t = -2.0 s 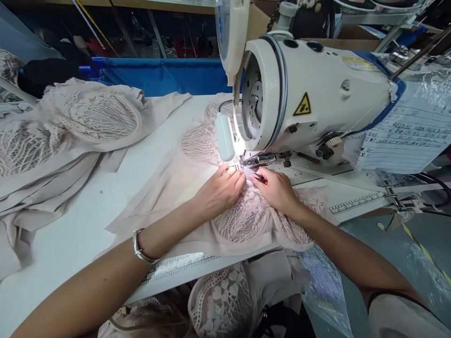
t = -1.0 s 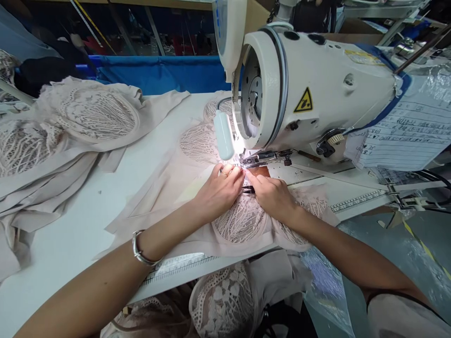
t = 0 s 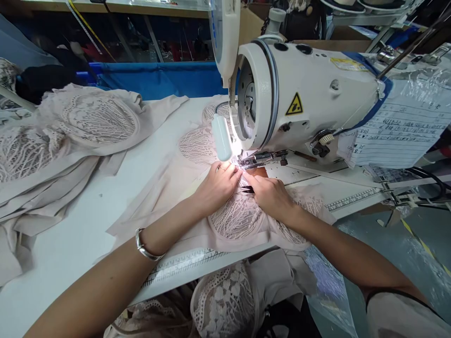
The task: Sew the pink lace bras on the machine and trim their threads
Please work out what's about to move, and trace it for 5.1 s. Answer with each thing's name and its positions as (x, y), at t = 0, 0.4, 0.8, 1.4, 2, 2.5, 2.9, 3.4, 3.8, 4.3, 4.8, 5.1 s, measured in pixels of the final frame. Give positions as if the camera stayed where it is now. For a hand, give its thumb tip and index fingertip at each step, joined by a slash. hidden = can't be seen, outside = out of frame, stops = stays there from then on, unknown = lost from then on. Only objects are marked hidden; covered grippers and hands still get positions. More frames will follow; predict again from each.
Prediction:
black-bladed thread snips: (248, 189) (247, 188) (247, 187) (248, 187) (249, 188) (248, 187) (249, 188) (254, 179) (255, 168) (255, 172) (256, 172) (255, 176)
left hand: (234, 177)/(241, 172) (234, 177)/(241, 173) (234, 177)/(240, 173) (234, 177)/(240, 173) (235, 177)/(239, 174) (234, 175)/(240, 172) (234, 175)/(239, 172) (232, 176)/(234, 179) (235, 177)/(232, 180) (240, 178)/(239, 182) (243, 177)/(239, 186) (237, 177)/(237, 185)
right hand: (257, 183)/(242, 172) (255, 184)/(242, 171) (255, 184)/(242, 171) (256, 183)/(242, 171) (256, 183)/(242, 171) (254, 183)/(242, 171) (255, 183)/(242, 173) (252, 179)/(253, 175) (249, 173)/(251, 172) (244, 175)/(246, 178) (242, 176)/(249, 180) (240, 178)/(247, 181)

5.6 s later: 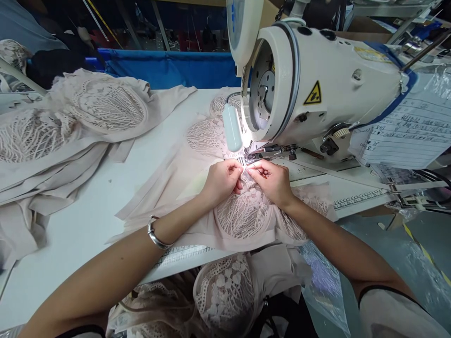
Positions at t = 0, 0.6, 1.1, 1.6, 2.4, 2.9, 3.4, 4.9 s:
black-bladed thread snips: (262, 172) (262, 171) (258, 174) (254, 181) (258, 176) (269, 166) hidden hidden
right hand: (248, 169)/(249, 173) (248, 170)/(247, 175) (258, 173)/(251, 169) (259, 173)/(248, 171) (260, 169)/(255, 170) (269, 163)/(269, 166) (303, 143)/(304, 146) unknown

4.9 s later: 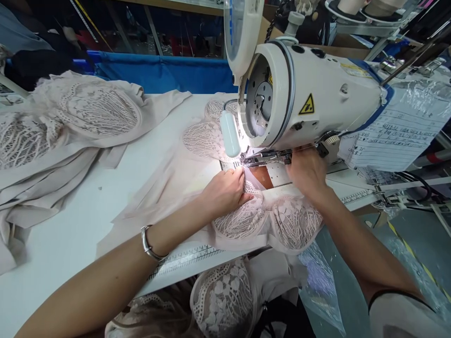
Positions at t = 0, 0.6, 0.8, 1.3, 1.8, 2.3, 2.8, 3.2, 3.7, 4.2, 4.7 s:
black-bladed thread snips: hidden (260, 176) (254, 179) (248, 186) (248, 184) (246, 183) (246, 181) (246, 183) (246, 184) (246, 184) (254, 186)
left hand: (253, 195)/(238, 183) (251, 195)/(237, 184) (251, 195)/(238, 182) (250, 193)/(238, 184) (251, 192)/(238, 186) (249, 193)/(238, 185) (246, 189)/(239, 174) (244, 185)/(239, 171) (244, 184)/(241, 171) stops

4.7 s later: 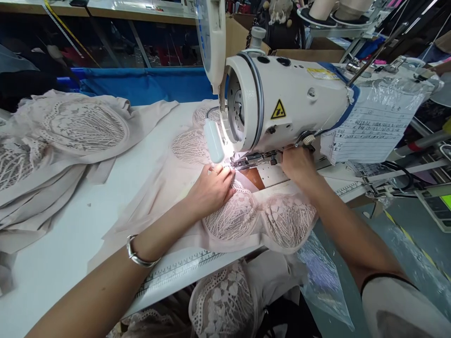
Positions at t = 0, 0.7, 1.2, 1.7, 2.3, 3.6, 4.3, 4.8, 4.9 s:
black-bladed thread snips: (246, 189) (257, 192) (253, 190) (250, 190) (249, 189) hidden (251, 189) stops
left hand: (234, 187)/(233, 172) (234, 187)/(233, 174) (235, 187)/(232, 175) (231, 182)/(233, 175) (229, 182)/(231, 179) (238, 196)/(242, 191) (245, 207)/(241, 194) (245, 208)/(242, 187) (244, 206)/(239, 187)
right hand: (277, 157)/(277, 156) (255, 194)/(254, 188) (251, 191)/(252, 186) stops

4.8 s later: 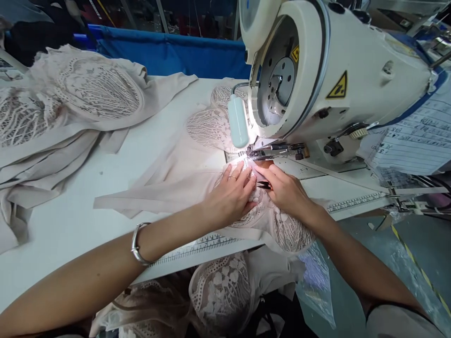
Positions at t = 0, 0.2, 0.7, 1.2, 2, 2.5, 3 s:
pink lace bra: (259, 208) (259, 207) (253, 199) (253, 200) (253, 194) (253, 189) (253, 186)
black-bladed thread snips: (264, 185) (263, 182) (256, 175) (269, 207) (269, 184) (266, 181) (266, 177)
left hand: (256, 201)/(255, 178) (256, 199)/(252, 178) (246, 179)/(244, 173) (249, 188)/(250, 184) (254, 187)/(253, 184) (254, 194)/(250, 175) (254, 190)/(249, 173)
right hand: (269, 183)/(254, 167) (266, 182)/(253, 167) (261, 172)/(251, 170) (264, 199)/(269, 204) (272, 182)/(254, 166) (271, 177)/(252, 166) (271, 174)/(251, 165)

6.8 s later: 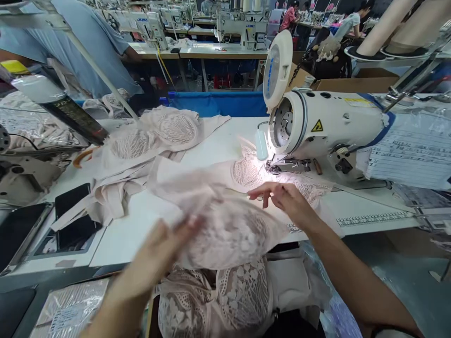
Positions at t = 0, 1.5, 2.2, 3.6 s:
pink lace bra: (220, 225) outside outside outside
black-bladed thread snips: (284, 190) (321, 267) (321, 268) (320, 293)
left hand: (205, 212)/(208, 207) (250, 294)/(215, 295) (260, 303)/(231, 300) (283, 292)/(277, 310)
right hand: (268, 186)/(251, 201) (318, 292)/(315, 280) (317, 293)/(315, 282) (296, 301)/(303, 310)

